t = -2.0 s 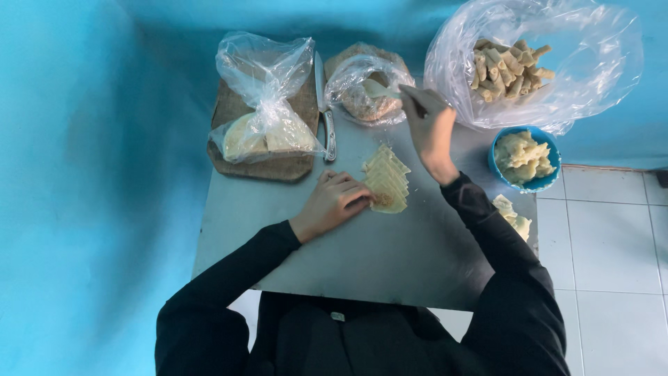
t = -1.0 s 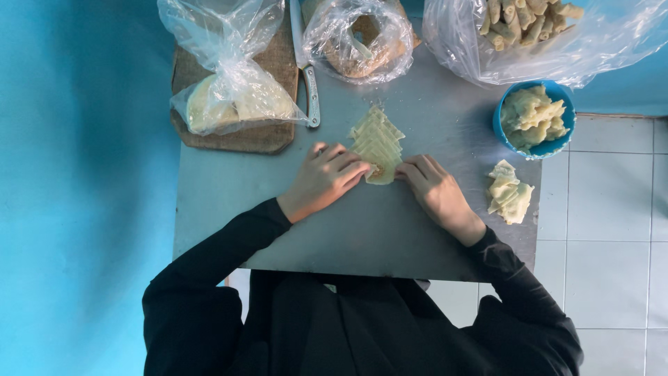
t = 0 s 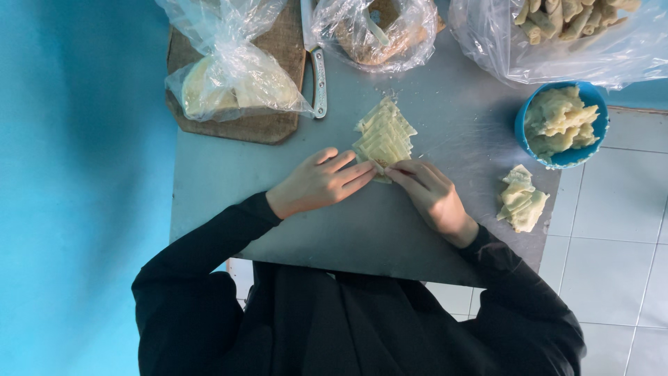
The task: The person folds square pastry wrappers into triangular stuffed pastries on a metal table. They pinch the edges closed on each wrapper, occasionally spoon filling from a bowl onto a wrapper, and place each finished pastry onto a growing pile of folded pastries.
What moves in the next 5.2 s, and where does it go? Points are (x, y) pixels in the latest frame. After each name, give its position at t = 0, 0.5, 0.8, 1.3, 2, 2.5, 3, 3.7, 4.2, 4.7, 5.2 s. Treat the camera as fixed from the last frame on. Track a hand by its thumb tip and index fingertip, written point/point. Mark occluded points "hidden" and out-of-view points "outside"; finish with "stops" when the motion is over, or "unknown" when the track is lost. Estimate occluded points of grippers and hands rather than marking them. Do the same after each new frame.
left hand: (353, 177)/(373, 166) (355, 176)/(373, 166) (355, 175)/(379, 165) (355, 179)/(371, 171) (368, 178)/(371, 169) (370, 174)/(369, 164) (372, 175)/(372, 161) (360, 177)/(366, 169) (368, 183)/(368, 177) (370, 177)/(360, 169) (365, 181)/(363, 175)
right hand: (402, 187)/(390, 169) (403, 185)/(390, 167) (403, 186)/(389, 167) (411, 195)/(389, 180) (393, 177)/(397, 167) (393, 176)/(396, 167) (394, 178)/(396, 169) (404, 194)/(389, 172) (400, 190)/(390, 177) (396, 178)/(400, 169) (393, 188)/(390, 175)

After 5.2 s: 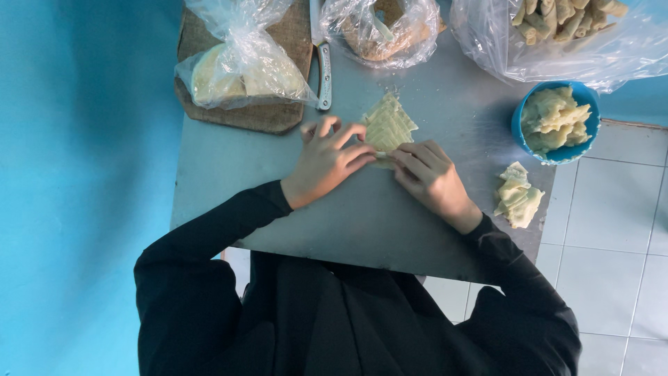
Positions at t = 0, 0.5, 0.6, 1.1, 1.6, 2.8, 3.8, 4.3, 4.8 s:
thin pale yellow pastry wrapper with filling: (382, 156) (384, 145) (382, 143) (388, 136) (388, 133) (392, 124) (392, 116) (391, 100) (390, 88)
left hand: (370, 161)/(368, 154) (373, 153)/(366, 145) (373, 149)/(367, 141) (374, 142)/(377, 136) (375, 141)/(380, 134) (385, 140)/(383, 122) (381, 128)/(390, 104) (363, 141)/(366, 127) (355, 144)/(362, 128)
right hand: (397, 167)/(395, 154) (400, 151)/(397, 143) (397, 145)/(395, 140) (397, 136)/(396, 131) (398, 141)/(394, 132) (400, 138)/(395, 125) (411, 130)/(396, 120) (414, 113)/(397, 94) (404, 104)/(395, 83)

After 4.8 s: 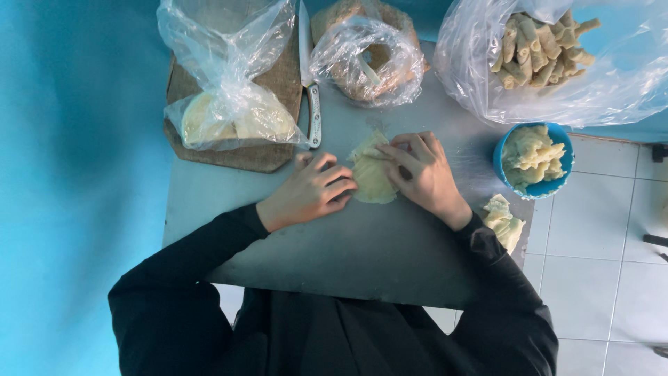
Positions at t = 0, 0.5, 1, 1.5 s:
thin pale yellow pastry wrapper with filling: (377, 154) (415, 141) (605, 53) (604, 50)
right hand: (391, 165)/(382, 147) (408, 150)/(412, 133) (575, 76)/(598, 52) (456, 131)/(460, 123)

